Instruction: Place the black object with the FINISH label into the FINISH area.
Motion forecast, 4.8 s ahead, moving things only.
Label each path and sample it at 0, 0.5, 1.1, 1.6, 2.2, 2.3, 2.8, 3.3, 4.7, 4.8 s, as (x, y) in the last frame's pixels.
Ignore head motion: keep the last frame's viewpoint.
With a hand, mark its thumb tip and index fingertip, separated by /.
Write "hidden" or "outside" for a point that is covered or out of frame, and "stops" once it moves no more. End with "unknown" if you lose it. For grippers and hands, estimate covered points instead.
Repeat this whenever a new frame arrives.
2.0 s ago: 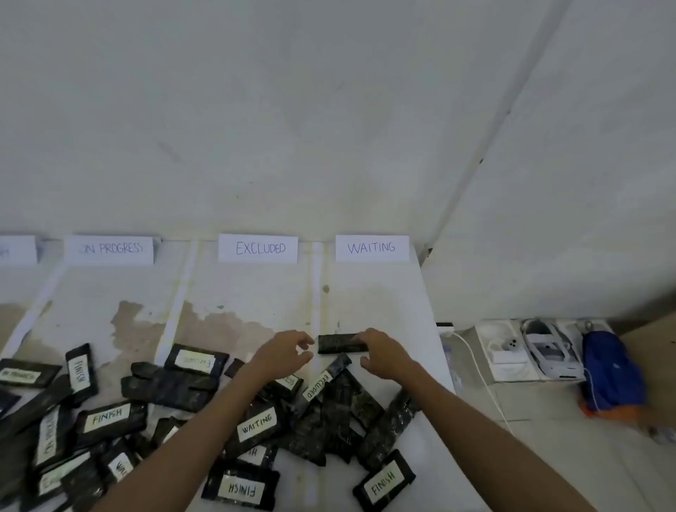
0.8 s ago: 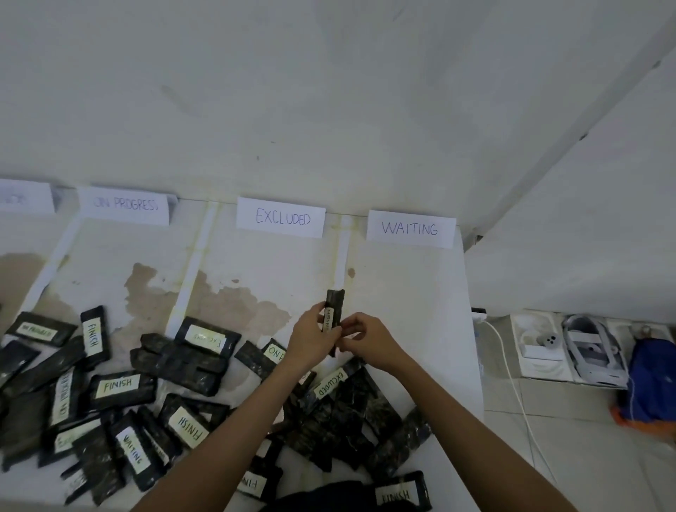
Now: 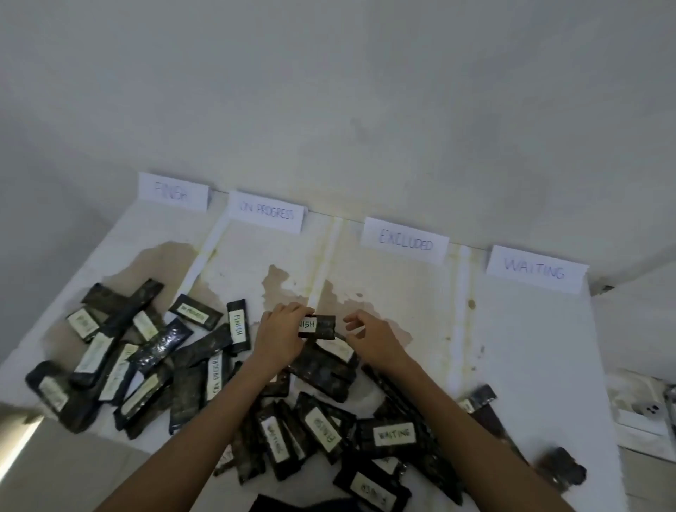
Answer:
small black packet labeled FINISH: (313, 326) (216, 278) (179, 221) (181, 223) (174, 221) stops
small black packet labeled ON PROGRESS: (195, 311) (195, 311) (195, 311) (195, 311) (193, 308) (202, 287) (288, 249) stops
black packet labeled FINISH: (239, 325) (239, 325) (239, 325) (239, 325) (239, 325) (239, 325) (239, 325) (233, 320) (131, 219) (129, 219)
left hand: (299, 335)/(313, 307) (198, 281)/(216, 265) (161, 229)/(175, 212) (164, 230)/(179, 214) (178, 287)/(182, 270) (185, 276)/(188, 262) (258, 265)/(264, 244) (224, 307)/(228, 296) (114, 250)/(113, 237) (115, 252)/(114, 237)
right hand: (347, 335)/(344, 322) (247, 287)/(246, 271) (223, 266)/(224, 252) (221, 265)/(224, 253) (196, 321)/(202, 299) (214, 299)/(211, 281) (293, 263)/(291, 246) (222, 330)/(236, 312) (129, 228)/(129, 213) (128, 227)/(125, 215)

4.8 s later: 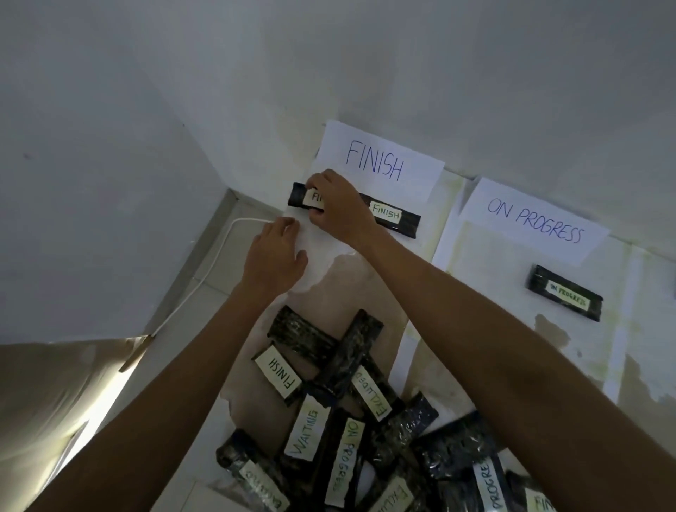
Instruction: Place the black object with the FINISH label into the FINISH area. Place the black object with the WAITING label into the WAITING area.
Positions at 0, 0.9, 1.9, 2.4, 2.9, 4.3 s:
small black packet labeled FINISH: (388, 214) (387, 214) (404, 222) (404, 222) (404, 222) hidden
black packet labeled FINISH: (316, 198) (329, 198) (336, 197) (336, 197) (336, 197) hidden
flat black packet labeled WAITING: (350, 354) (350, 354) (353, 341) (391, 354) (521, 396) outside
left hand: (299, 253)/(292, 225) (321, 247)/(325, 209) (330, 348)/(335, 327) (391, 323)/(380, 298) (503, 424)/(519, 364) outside
right hand: (316, 214)/(313, 192) (394, 235)/(389, 218) (385, 335)/(374, 326) (403, 362)/(404, 343) (532, 400)/(532, 394) outside

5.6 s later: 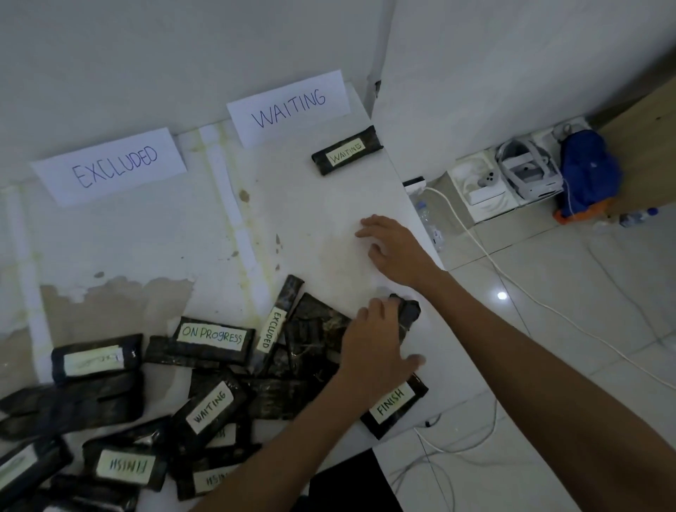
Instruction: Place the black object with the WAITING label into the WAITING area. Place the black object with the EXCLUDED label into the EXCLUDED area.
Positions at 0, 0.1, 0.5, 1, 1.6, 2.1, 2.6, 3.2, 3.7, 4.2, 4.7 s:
black roll labeled WAITING: (398, 319) (403, 322) (374, 327) (333, 304) (293, 207) (281, 172) (276, 168) (269, 171) stops
thin black packet labeled EXCLUDED: (274, 325) (274, 325) (274, 325) (274, 325) (274, 325) (274, 325) (274, 325) (274, 314) (223, 299) (159, 236) (166, 211)
left hand: (424, 362)/(398, 308) (414, 386)/(396, 323) (372, 306)/(389, 303) (320, 290)/(343, 286) (279, 234)/(277, 193) (272, 187)/(263, 154) (270, 189)/(256, 146) (281, 328)/(271, 302) (238, 289)/(233, 297) (150, 249)/(145, 251) (133, 268)/(114, 240)
right hand: (375, 249)/(360, 237) (383, 251)/(368, 239) (406, 249)/(392, 236) (361, 307)/(346, 253) (319, 220)/(309, 190) (358, 160)/(341, 141) (361, 168)/(343, 139) (306, 289)/(279, 278) (246, 324)/(246, 296) (201, 242)/(187, 227) (196, 201)/(183, 194)

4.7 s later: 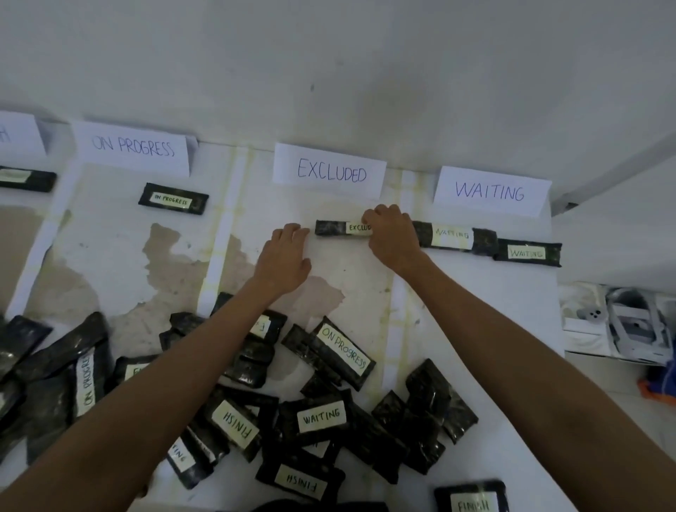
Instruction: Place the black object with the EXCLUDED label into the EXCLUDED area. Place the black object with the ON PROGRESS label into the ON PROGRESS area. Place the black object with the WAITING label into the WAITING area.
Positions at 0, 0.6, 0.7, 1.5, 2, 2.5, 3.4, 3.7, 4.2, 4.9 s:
wide black packet labeled ON PROGRESS: (343, 352) (336, 343) (333, 343) (178, 298) (115, 247) (116, 200) (111, 195) stops
large black packet labeled WAITING: (217, 348) (217, 348) (217, 348) (217, 348) (217, 348) (217, 348) (182, 329) (205, 323) (246, 339) (437, 329)
left hand: (306, 260)/(302, 229) (293, 349)/(302, 323) (289, 352)/(297, 325) (164, 323)/(168, 273) (85, 270)/(93, 231) (82, 211)/(92, 179) (150, 317)/(163, 291) (182, 374)/(190, 312) (204, 376)/(220, 309) (399, 353)/(415, 299)
right hand: (380, 231)/(371, 220) (335, 371)/(342, 333) (333, 374)/(341, 333) (169, 329)/(171, 272) (147, 290)/(151, 252) (166, 277)/(161, 256) (160, 359)/(177, 293) (209, 324)/(222, 286) (256, 338)/(294, 302) (470, 377)/(489, 343)

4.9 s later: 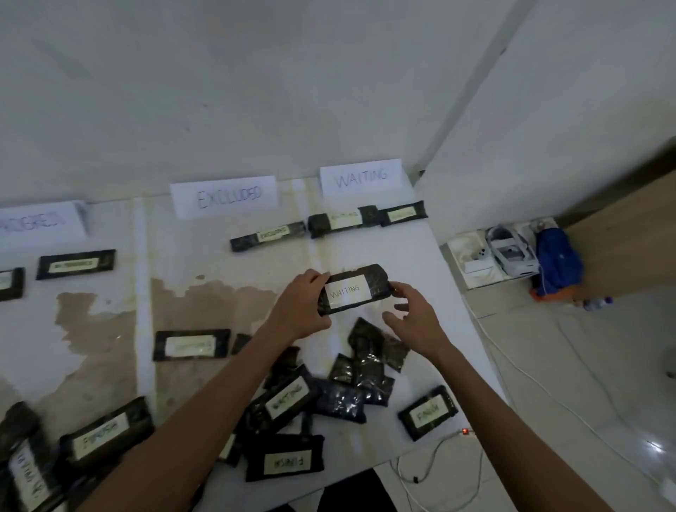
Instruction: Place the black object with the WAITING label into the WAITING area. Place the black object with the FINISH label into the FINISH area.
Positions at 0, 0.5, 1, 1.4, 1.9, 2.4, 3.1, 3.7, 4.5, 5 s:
large black packet labeled WAITING: (352, 289) (405, 249) stops
wide black packet labeled FINISH: (380, 344) (380, 344) (380, 344) (380, 344) (378, 328) (373, 317) (301, 323) (119, 397) outside outside
left hand: (329, 318)/(327, 272) (390, 266)/(388, 232) (389, 264)/(391, 233) (370, 321)/(374, 300) (366, 333)/(358, 311) (356, 313)/(350, 289) (294, 348)/(292, 308) (97, 432)/(98, 380) outside outside
right hand: (385, 312)/(390, 283) (431, 265)/(442, 241) (436, 265)/(447, 240) (398, 345)/(395, 314) (400, 344)/(393, 324) (400, 324)/(393, 312) (326, 318)/(322, 299) (146, 383)/(143, 361) outside outside

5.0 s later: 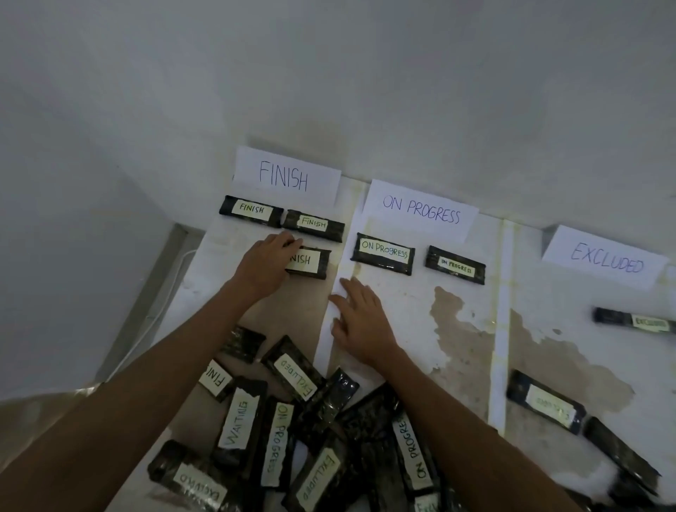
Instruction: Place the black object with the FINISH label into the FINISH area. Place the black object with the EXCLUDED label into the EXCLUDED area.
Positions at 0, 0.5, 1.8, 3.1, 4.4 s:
black packet labeled EXCLUDED: (295, 373) (295, 373) (396, 353) (548, 302) (577, 308)
black packet with faint EXCLUDED label: (547, 402) (547, 402) (547, 402) (552, 405) (631, 360)
left hand: (280, 271)/(295, 239) (280, 286)/(288, 256) (379, 383)/(381, 335) (535, 314)/(543, 280) (625, 376)/(612, 326)
right hand: (334, 321)/(332, 299) (317, 331)/(320, 305) (417, 361)/(423, 351) (571, 428)/(568, 392) (647, 442)/(643, 422)

